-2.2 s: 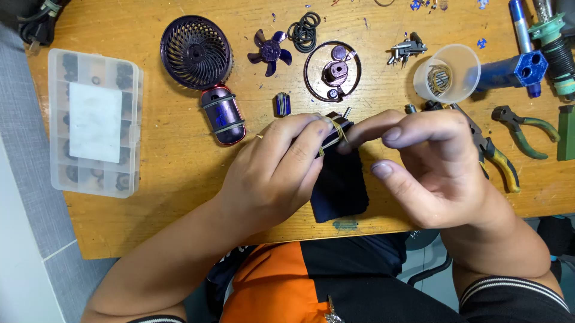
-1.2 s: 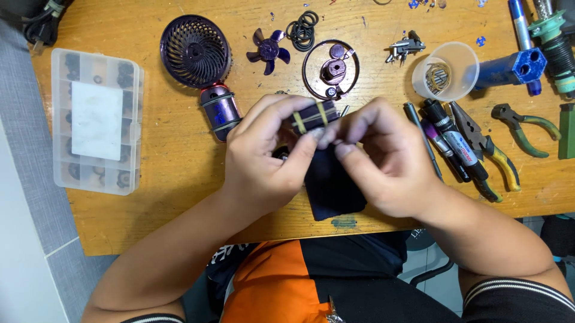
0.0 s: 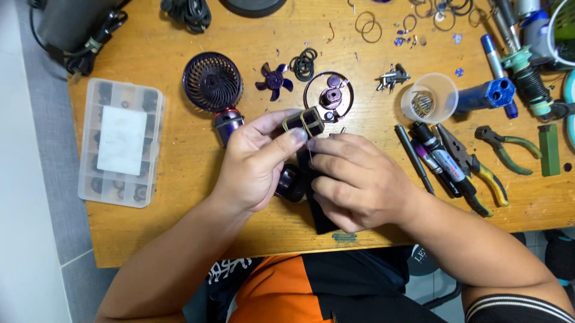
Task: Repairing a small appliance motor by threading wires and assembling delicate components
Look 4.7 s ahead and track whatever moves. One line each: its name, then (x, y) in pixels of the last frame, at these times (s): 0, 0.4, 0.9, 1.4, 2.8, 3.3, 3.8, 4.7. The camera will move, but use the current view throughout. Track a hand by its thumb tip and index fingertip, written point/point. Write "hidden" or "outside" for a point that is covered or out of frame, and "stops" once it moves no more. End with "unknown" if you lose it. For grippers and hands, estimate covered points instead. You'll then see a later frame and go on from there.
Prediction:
purple rectangular block wrapped with rubber bands: (303, 124) (313, 138) (314, 144) (315, 151) (352, 110) (339, 125) (333, 119) (333, 121)
left hand: (299, 137)/(301, 112) (309, 147)/(315, 126) (306, 152)/(318, 133) (310, 165)/(322, 134) (346, 131)/(355, 103) (340, 142)/(348, 117) (333, 129)/(341, 109) (339, 131)/(339, 109)
right hand: (321, 199)/(316, 186) (310, 206)/(307, 199) (311, 211)/(311, 199) (364, 180)/(376, 165) (365, 124)/(409, 55) (370, 136)/(407, 61) (372, 120)/(409, 47) (373, 132)/(424, 56)

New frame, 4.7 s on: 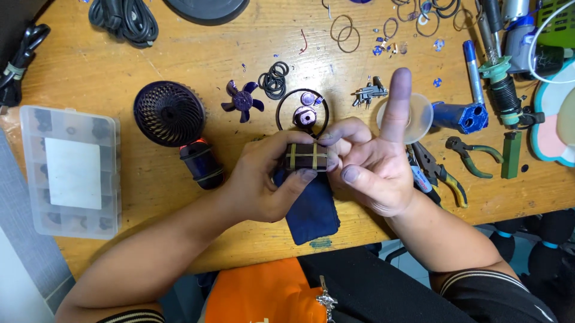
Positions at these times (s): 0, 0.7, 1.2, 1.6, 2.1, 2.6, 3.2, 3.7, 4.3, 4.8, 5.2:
purple rectangular block wrapped with rubber bands: (307, 157) (304, 148) (306, 148) (310, 150) (310, 151) (310, 150) (308, 149) (311, 156) (300, 137) (306, 140) (306, 138)
left hand: (312, 172)/(313, 144) (309, 162)/(311, 139) (310, 160)/(309, 137) (317, 162)/(315, 139) (317, 165)/(316, 141) (316, 166)/(314, 140) (317, 163)/(317, 139) (318, 169)/(319, 147) (311, 152)/(306, 129) (317, 154)/(309, 131) (314, 150)/(304, 126)
right hand: (347, 172)/(403, 80) (334, 178)/(407, 101) (329, 172)/(396, 108) (328, 163)/(407, 105) (331, 165)/(398, 102) (332, 167)/(353, 129) (333, 166)/(343, 130) (342, 154)/(347, 118) (348, 171)/(356, 168) (350, 162)/(358, 163) (348, 168)/(364, 164)

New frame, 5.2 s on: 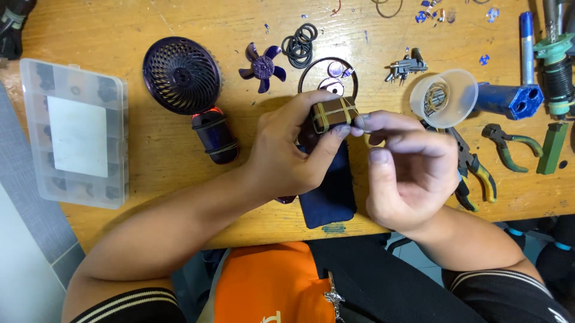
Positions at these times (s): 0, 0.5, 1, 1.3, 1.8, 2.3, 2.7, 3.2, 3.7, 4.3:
purple rectangular block wrapped with rubber bands: (334, 114) (329, 106) (332, 104) (344, 128) (344, 161) (324, 147) (314, 155) (307, 161) (314, 160) (301, 139)
left hand: (342, 128)/(334, 100) (339, 121)/(331, 90) (342, 123)/(336, 87) (346, 142)/(354, 121) (338, 156)/(343, 165) (303, 159)/(311, 129) (307, 154)/(306, 134) (309, 157)/(307, 135) (315, 166)/(312, 152) (294, 147)/(305, 130)
right hand: (381, 151)/(400, 148) (358, 168)/(420, 137) (360, 167)/(428, 140) (366, 154)/(377, 114) (337, 177)/(339, 147) (321, 158)/(327, 132) (316, 169)/(316, 150) (323, 178)/(315, 160) (329, 163)/(326, 156) (378, 134)/(383, 107)

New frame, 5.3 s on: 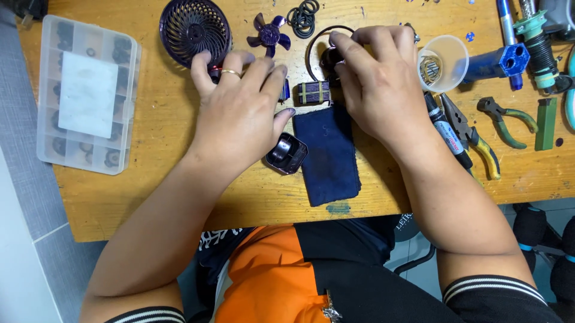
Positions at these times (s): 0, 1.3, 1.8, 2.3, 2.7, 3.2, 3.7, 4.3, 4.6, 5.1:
round purple motor housing: (332, 59) (338, 72) (381, 43) (372, 56) (368, 57) (334, 96) (284, 97) stops
small purple cylindrical part wrapped with rubber bands: (285, 91) (337, 118) (365, 101) (362, 113) (358, 112) (343, 134) (361, 81) (346, 101) (340, 108) (331, 106)
left hand: (291, 114)/(280, 66) (351, 131)/(335, 105) unknown
right hand: (341, 63)/(336, 33) (354, 83)/(347, 66) (380, 61)/(376, 45) (377, 73)/(372, 52) (371, 76)/(366, 53) (345, 104)/(335, 77) (381, 67)/(358, 69) (346, 113)/(349, 90) (341, 117)/(351, 93) (334, 116)/(337, 98)

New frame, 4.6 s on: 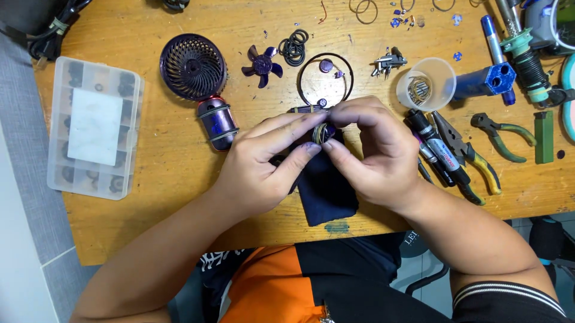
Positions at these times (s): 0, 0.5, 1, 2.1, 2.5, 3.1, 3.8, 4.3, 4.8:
small purple cylindrical part wrapped with rubber bands: (324, 134) (316, 132) (314, 126) (313, 122) (314, 124) (319, 135) (325, 154) (325, 155) (314, 133)
left hand: (312, 146)/(321, 114) (312, 143)/(319, 114) (308, 137)/(318, 111) (300, 121)/(318, 109) (301, 123)/(318, 113) (314, 143)/(322, 123) (319, 163)/(334, 137) (320, 162)/(336, 139) (313, 142)/(321, 118)
right hand: (328, 141)/(336, 118) (321, 140)/(323, 123) (319, 139)/(323, 121) (326, 127)/(329, 121) (328, 130)/(330, 125) (340, 138)/(340, 139) (344, 136)/(345, 132) (355, 113)/(355, 114) (351, 119)/(349, 117)

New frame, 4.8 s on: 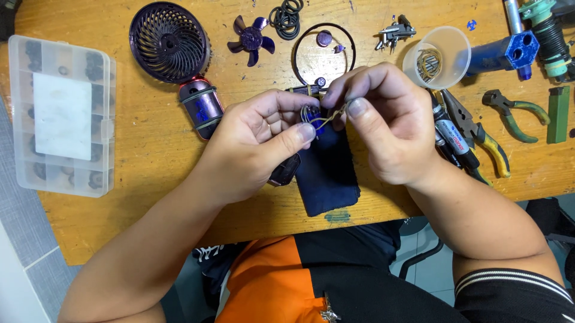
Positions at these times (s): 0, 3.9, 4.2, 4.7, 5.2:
small purple cylindrical part wrapped with rubber bands: (312, 120) (307, 119) (306, 117) (301, 114) (301, 109)
tan rubber band: hidden outside outside (365, 19) (364, 61)
left hand: (311, 131)/(319, 102) (312, 135)/(315, 106) (310, 134)/(314, 108) (307, 129)/(311, 104) (303, 124)/(306, 91)
right hand: (354, 104)/(352, 101) (374, 4)/outside outside (363, 36)/(375, 23) (359, 101)/(379, 88)

